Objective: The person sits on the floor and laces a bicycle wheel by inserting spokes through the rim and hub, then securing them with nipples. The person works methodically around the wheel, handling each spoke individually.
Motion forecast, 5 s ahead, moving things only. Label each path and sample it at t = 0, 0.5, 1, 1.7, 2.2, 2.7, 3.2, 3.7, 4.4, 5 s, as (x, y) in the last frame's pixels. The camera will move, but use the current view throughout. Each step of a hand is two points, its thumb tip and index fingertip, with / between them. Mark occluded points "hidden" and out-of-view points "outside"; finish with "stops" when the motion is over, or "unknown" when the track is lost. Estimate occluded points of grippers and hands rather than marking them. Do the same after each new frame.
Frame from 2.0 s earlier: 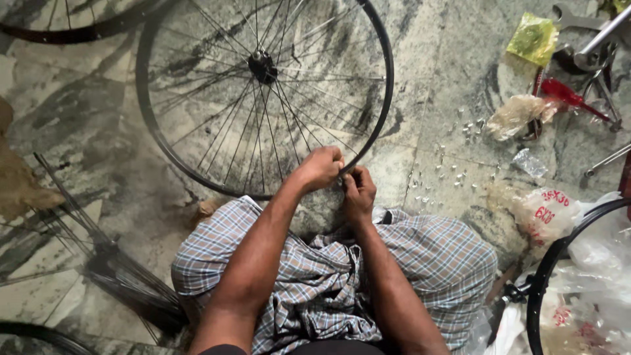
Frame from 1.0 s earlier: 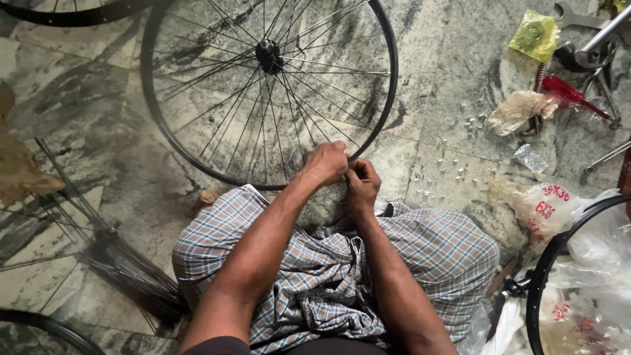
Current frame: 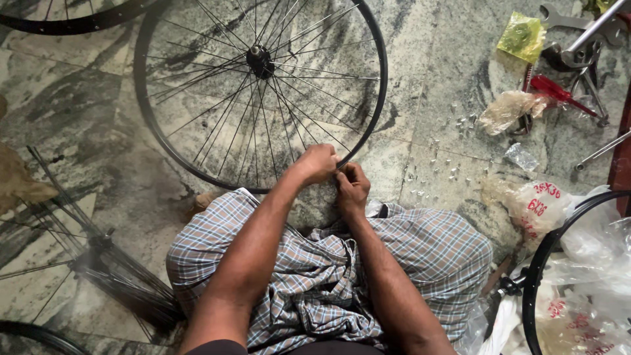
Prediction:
black spoked bicycle wheel: (260, 63) (258, 63) (261, 65) (265, 67) (273, 69) (276, 72) (269, 72) (278, 79) stops
left hand: (339, 156)/(333, 161) (337, 159)/(330, 163) (335, 159)/(325, 162) (321, 172)/(315, 171) (322, 177)/(316, 175) (313, 179)/(302, 177) (310, 111)/(294, 101) (311, 104)/(312, 111) (306, 104)/(310, 108) (302, 112)/(302, 107)
right hand: (339, 172)/(341, 171) (335, 174)/(337, 171) (335, 175)/(338, 174) (325, 188)/(328, 187) (320, 197)/(322, 193) (319, 201)/(321, 198) (341, 129)/(348, 120) (337, 136)/(341, 133) (335, 112)/(327, 114) (331, 66)/(332, 75)

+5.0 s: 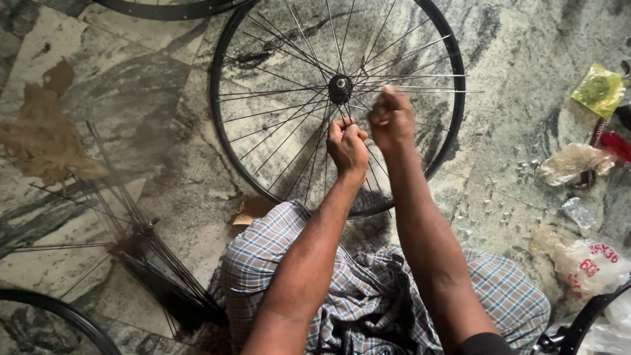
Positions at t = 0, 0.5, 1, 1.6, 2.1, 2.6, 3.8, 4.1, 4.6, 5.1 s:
black spoked bicycle wheel: (339, 91) (337, 95) (336, 88) (342, 87) stops
left hand: (353, 127)/(354, 122) (367, 127)/(341, 122) (349, 165)/(344, 158) (365, 192)/(359, 195) (398, 185)/(390, 185) (403, 182)/(395, 178) (402, 181)/(393, 179) (401, 181)/(391, 178) (403, 182)/(390, 177) (400, 188)/(391, 192)
right hand: (391, 86)/(391, 94) (403, 191)/(400, 185) (398, 216)/(398, 207) (396, 195)/(403, 187) (434, 214)/(434, 206) (412, 203)/(411, 196) (398, 202)/(402, 200) stops

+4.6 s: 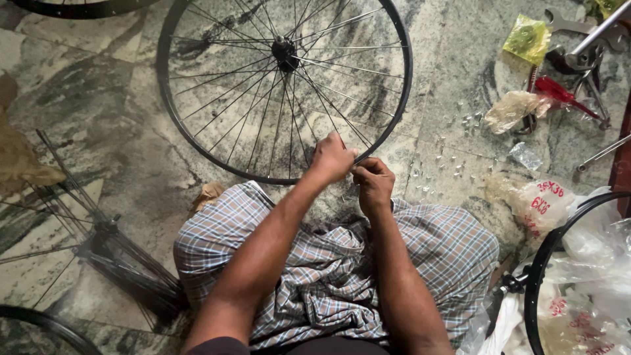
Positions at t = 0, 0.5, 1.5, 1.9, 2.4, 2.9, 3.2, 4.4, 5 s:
black spoked bicycle wheel: (285, 58) (282, 62) (283, 59) (283, 59) (284, 58) (287, 57) (285, 57) (266, 62) (266, 60)
left hand: (355, 151)/(342, 148) (350, 156)/(344, 163) (356, 152)/(346, 157) (354, 151)/(341, 158) (354, 153)/(345, 160) (347, 145)/(344, 147) (355, 153)/(346, 160) (322, 164)/(319, 158) (341, 145)/(334, 148)
right hand: (355, 168)/(359, 166) (355, 170)/(357, 169) (354, 167)/(357, 165) (353, 170)/(356, 168) (352, 171)/(355, 169) (355, 167)/(359, 165) (352, 167)/(357, 166) (319, 187)/(316, 185) (374, 172)/(372, 163)

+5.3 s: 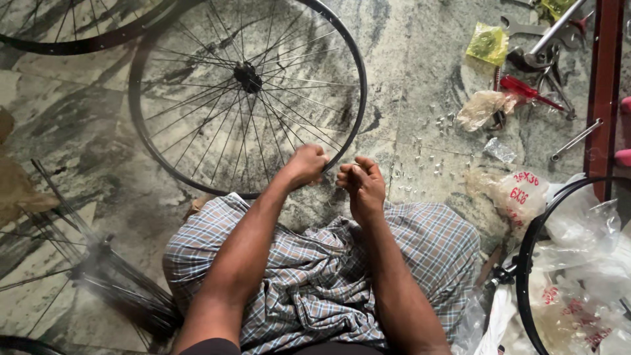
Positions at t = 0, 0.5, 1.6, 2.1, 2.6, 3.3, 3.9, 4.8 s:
right hand: (356, 167)/(356, 162) (341, 175)/(341, 171) (335, 174)/(340, 169) (335, 172)/(340, 170) (336, 172)/(337, 172) (331, 175)/(331, 173) stops

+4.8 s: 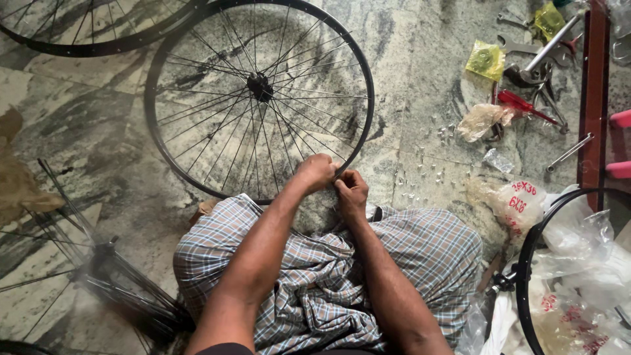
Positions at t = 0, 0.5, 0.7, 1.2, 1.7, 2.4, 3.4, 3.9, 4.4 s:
black spoked bicycle wheel: (259, 89) (260, 88) (258, 86) (259, 88) (258, 88) (258, 89) (259, 99) (254, 96) (247, 95)
left hand: (337, 165)/(330, 172) (336, 166)/(333, 169) (337, 162)/(333, 166) (339, 161)/(332, 170) (339, 162)/(332, 168) (337, 165)/(328, 170) (282, 124)/(276, 126) (280, 120)/(278, 120) (289, 125)/(286, 121)
right hand: (337, 179)/(339, 177) (339, 178)/(340, 174) (339, 176)/(339, 172) (343, 174)/(344, 172) (340, 176)/(340, 173) (336, 178)/(336, 177) (310, 132)/(312, 119) (309, 109)/(307, 94) (293, 157)/(300, 152)

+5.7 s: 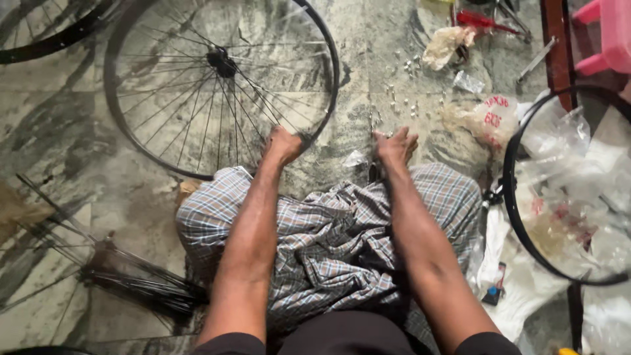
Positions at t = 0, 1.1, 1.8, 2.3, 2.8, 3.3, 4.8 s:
black spoked bicycle wheel: (222, 65) (252, 67) (250, 65) (245, 63) (244, 63) stops
small silver spoke nipple: hidden hidden hidden (389, 108) (365, 129) (334, 135) (329, 141)
left hand: (294, 139)/(289, 140) (322, 140)/(315, 124) (324, 127)/(318, 131) (324, 127)/(319, 131) (326, 124)/(319, 129) (317, 114)/(313, 117) (323, 123)/(313, 122)
right hand: (376, 133)/(409, 127) (381, 72)/(397, 59) (383, 112)/(381, 113) (397, 99)/(398, 98) (375, 126)/(367, 127) (338, 139)/(337, 135) (329, 142)/(333, 137)

